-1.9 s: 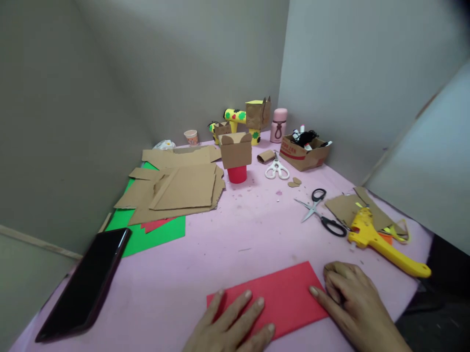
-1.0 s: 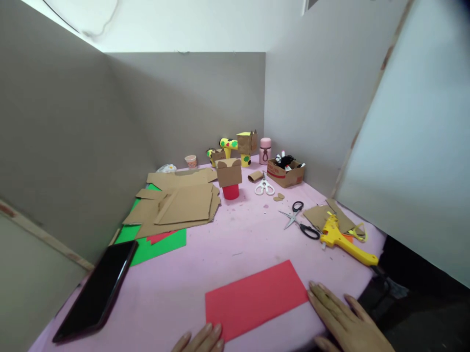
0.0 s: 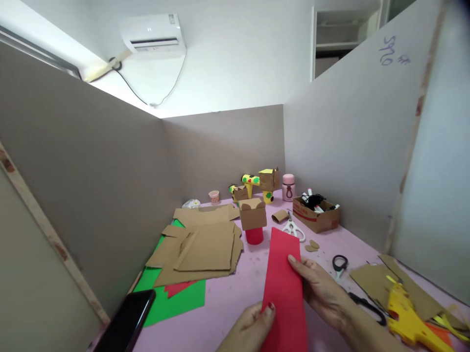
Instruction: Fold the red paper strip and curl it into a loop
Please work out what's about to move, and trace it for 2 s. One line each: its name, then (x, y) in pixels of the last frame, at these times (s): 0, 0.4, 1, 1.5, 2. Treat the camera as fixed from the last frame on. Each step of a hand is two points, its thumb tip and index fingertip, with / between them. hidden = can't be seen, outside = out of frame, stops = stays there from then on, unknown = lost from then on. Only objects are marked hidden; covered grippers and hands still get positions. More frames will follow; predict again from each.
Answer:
red paper strip: (283, 291) (293, 295) (272, 296) (261, 316) (257, 334)
left hand: (270, 300)/(290, 310) (285, 309)/(295, 300) (270, 286)/(276, 289) (239, 271)/(243, 271) (272, 300)/(291, 331)
right hand: (286, 254)/(280, 262) (286, 258)/(279, 269) (276, 287)/(285, 304) (273, 331)/(291, 345) (271, 288)/(274, 299)

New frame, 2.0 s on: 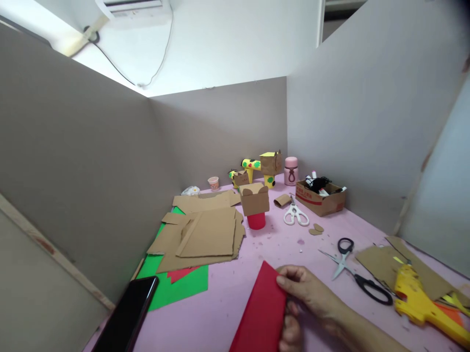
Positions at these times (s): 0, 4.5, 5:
red paper strip: (260, 318) outside outside
right hand: (275, 275)/(277, 283) outside outside/(335, 338)

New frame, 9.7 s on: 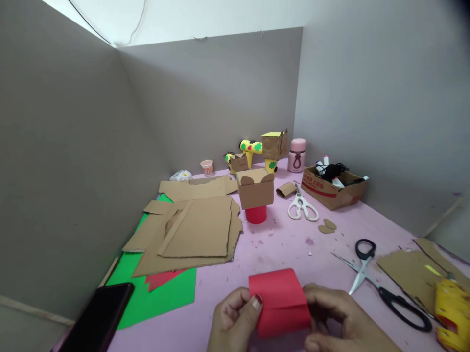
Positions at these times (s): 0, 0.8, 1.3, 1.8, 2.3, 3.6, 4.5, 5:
red paper strip: (279, 302) (283, 311) (280, 309) (283, 314) (277, 305) outside outside outside
left hand: (261, 297)/(260, 317) (259, 302)/(261, 305) (266, 306)/(264, 313) (270, 305)/(271, 309) (265, 299)/(262, 307) (281, 328)/(291, 318) (296, 338)/(291, 337) outside/(311, 321)
right hand: (303, 344)/(287, 320) (311, 314)/(290, 315) (298, 321)/(300, 342) unknown

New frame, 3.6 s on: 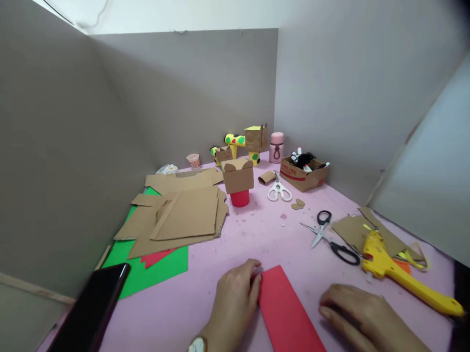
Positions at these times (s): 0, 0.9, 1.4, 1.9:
red paper strip: (291, 318) outside (296, 350) (305, 351)
left hand: (257, 278)/(265, 272) (268, 284)/(265, 284) (271, 292)/(280, 271) (312, 341)/(293, 284)

